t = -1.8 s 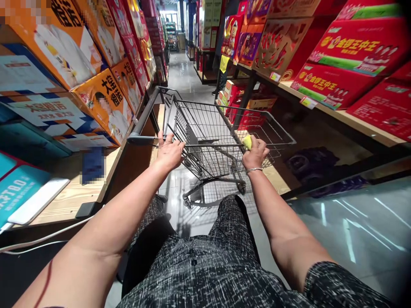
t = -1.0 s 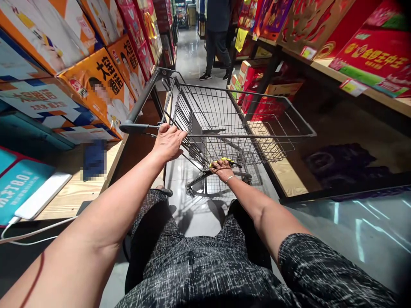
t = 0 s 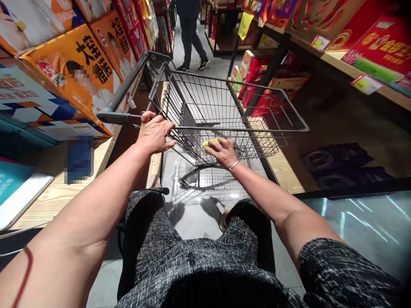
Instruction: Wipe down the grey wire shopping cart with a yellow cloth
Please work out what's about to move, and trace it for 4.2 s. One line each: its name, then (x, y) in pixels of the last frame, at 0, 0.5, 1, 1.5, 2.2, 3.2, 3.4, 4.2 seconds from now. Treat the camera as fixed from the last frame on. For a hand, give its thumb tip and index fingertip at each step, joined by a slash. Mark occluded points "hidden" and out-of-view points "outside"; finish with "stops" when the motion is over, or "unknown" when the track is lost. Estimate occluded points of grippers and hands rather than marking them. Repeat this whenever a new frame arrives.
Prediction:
grey wire shopping cart: (209, 121) (207, 121) (207, 118) (203, 117) (201, 117) (203, 114) (204, 113) (206, 112)
yellow cloth: (211, 143) (223, 154) (222, 119) (230, 160) (235, 154) (217, 127) (265, 131) (258, 150)
left hand: (177, 141)/(174, 132) (183, 140)/(185, 118) (198, 135)/(197, 124) (187, 139)/(189, 127) (212, 143)/(214, 127) (211, 142)/(210, 131) (212, 140)/(212, 131) (212, 139)/(216, 129)
right hand: (212, 152)/(204, 148) (216, 160)/(212, 160) (222, 130)/(216, 123) (224, 165)/(220, 166) (234, 160)/(229, 158) (225, 141)/(215, 124) (270, 143)/(267, 125) (258, 158)/(259, 150)

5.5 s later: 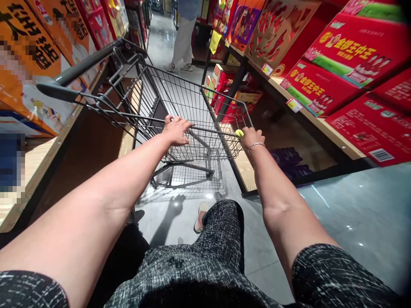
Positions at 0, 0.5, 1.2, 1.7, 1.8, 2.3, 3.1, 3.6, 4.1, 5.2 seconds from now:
grey wire shopping cart: (175, 111) (176, 110) (180, 110) (182, 109) (184, 108) (194, 109) (195, 110) (192, 118) (188, 119) (182, 123)
yellow cloth: (240, 133) (220, 139) (229, 149) (240, 142) (234, 146) (221, 175) (235, 152) (228, 162) (187, 185) (201, 161)
left hand: (188, 140)/(193, 128) (194, 140)/(203, 131) (200, 141)/(207, 136) (202, 138)/(208, 134) (201, 137)/(206, 131) (199, 123)/(199, 125) (214, 149)/(223, 145) (207, 157)/(208, 156) (183, 159)/(184, 160) (164, 173)/(169, 160)
right hand: (243, 138)/(242, 133) (224, 146)/(219, 136) (233, 154)/(228, 146) (246, 150)/(239, 138) (242, 153)/(235, 142) (224, 177)/(218, 175) (243, 162)/(235, 148) (230, 168)/(231, 152) (184, 193)/(176, 192) (210, 169)/(200, 158)

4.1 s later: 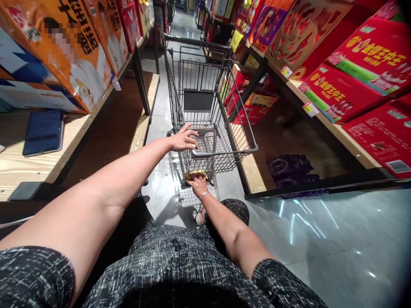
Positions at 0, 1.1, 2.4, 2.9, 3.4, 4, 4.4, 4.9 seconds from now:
grey wire shopping cart: (204, 111) (198, 114) (189, 114) (189, 114) (186, 114) stops
yellow cloth: (194, 175) (211, 152) (186, 163) (185, 166) (183, 154) (182, 174) (200, 142) (188, 161)
left hand: (195, 148)/(195, 150) (176, 158)/(182, 148) (178, 146)/(180, 148) (173, 152)/(173, 148) (170, 155)/(182, 149) (173, 146)/(177, 150) (185, 149)/(190, 151) (182, 144)/(183, 154)
right hand: (190, 183)/(183, 181) (219, 161)/(210, 149) (187, 169)/(181, 164) (190, 173)/(184, 167) (187, 163)/(177, 155) (182, 179)/(175, 177) (207, 149)/(198, 136) (187, 167)/(186, 160)

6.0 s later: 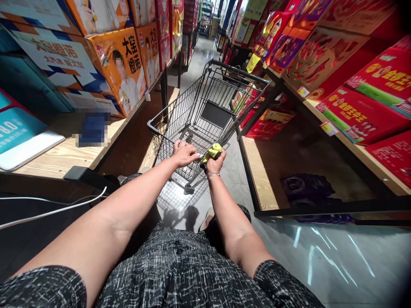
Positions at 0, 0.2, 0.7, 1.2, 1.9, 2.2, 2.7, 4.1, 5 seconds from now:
grey wire shopping cart: (205, 122) (204, 122) (204, 121) (206, 121) (218, 125) (221, 125) (222, 124) (222, 126) (221, 133)
yellow cloth: (213, 153) (202, 167) (223, 131) (229, 129) (208, 141) (191, 159) (212, 140) (207, 150) (226, 144)
left hand: (200, 155)/(194, 158) (199, 155)/(193, 159) (205, 159)/(199, 160) (209, 164)/(203, 161) (192, 147)/(195, 148) (191, 143)/(191, 147) (187, 140)/(184, 145) (189, 127)/(190, 136) (179, 124)/(182, 134)
right hand: (209, 159)/(217, 148) (203, 167)/(208, 159) (228, 135)/(223, 128) (225, 129)/(225, 135) (211, 153)/(210, 136) (195, 165)/(189, 159) (211, 143)/(208, 138) (210, 153)/(205, 149) (228, 149)/(222, 143)

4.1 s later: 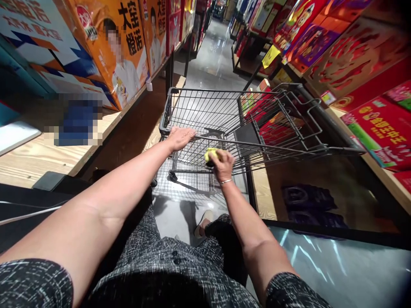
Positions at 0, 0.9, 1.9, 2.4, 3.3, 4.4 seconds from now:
grey wire shopping cart: (234, 133) (232, 141) (230, 140) (236, 141) (234, 142) (238, 142)
yellow cloth: (212, 156) (236, 154) (196, 172) (229, 156) (233, 158) (221, 142)
left hand: (195, 130)/(194, 139) (184, 125)/(186, 136) (199, 138)/(201, 141) (207, 147)/(211, 141) (197, 144)/(199, 141) (210, 153)/(215, 145)
right hand: (215, 159)/(210, 154) (238, 160)/(232, 152) (190, 174)/(187, 174) (225, 160)/(223, 155) (228, 163)/(227, 157) (223, 150)/(217, 140)

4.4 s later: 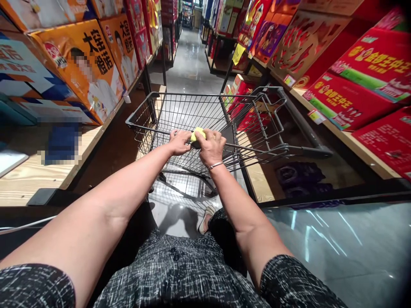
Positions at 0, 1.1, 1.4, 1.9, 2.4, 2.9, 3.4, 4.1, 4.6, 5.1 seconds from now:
grey wire shopping cart: (213, 133) (215, 132) (211, 132) (213, 131) (209, 133) (206, 134) (208, 135) (212, 129) (211, 132) (217, 141)
yellow cloth: (198, 135) (209, 170) (275, 150) (210, 175) (299, 148) (284, 143) (294, 146) (249, 144) (226, 129) (298, 137)
left hand: (191, 147)/(195, 140) (209, 150)/(211, 140) (209, 149)/(210, 142) (208, 149)/(210, 142) (205, 149)/(206, 142) (206, 148)/(205, 142) (209, 146)/(209, 135) (231, 139)/(236, 135) (216, 138)/(214, 142) (199, 129)/(205, 134)
right hand: (201, 142)/(194, 134) (207, 177)/(202, 175) (269, 154)/(270, 146) (213, 181)/(208, 175) (288, 155)/(295, 142) (288, 154)/(283, 140) (303, 152)/(296, 144) (256, 153)/(251, 142) (233, 130)/(226, 126) (298, 138)/(296, 135)

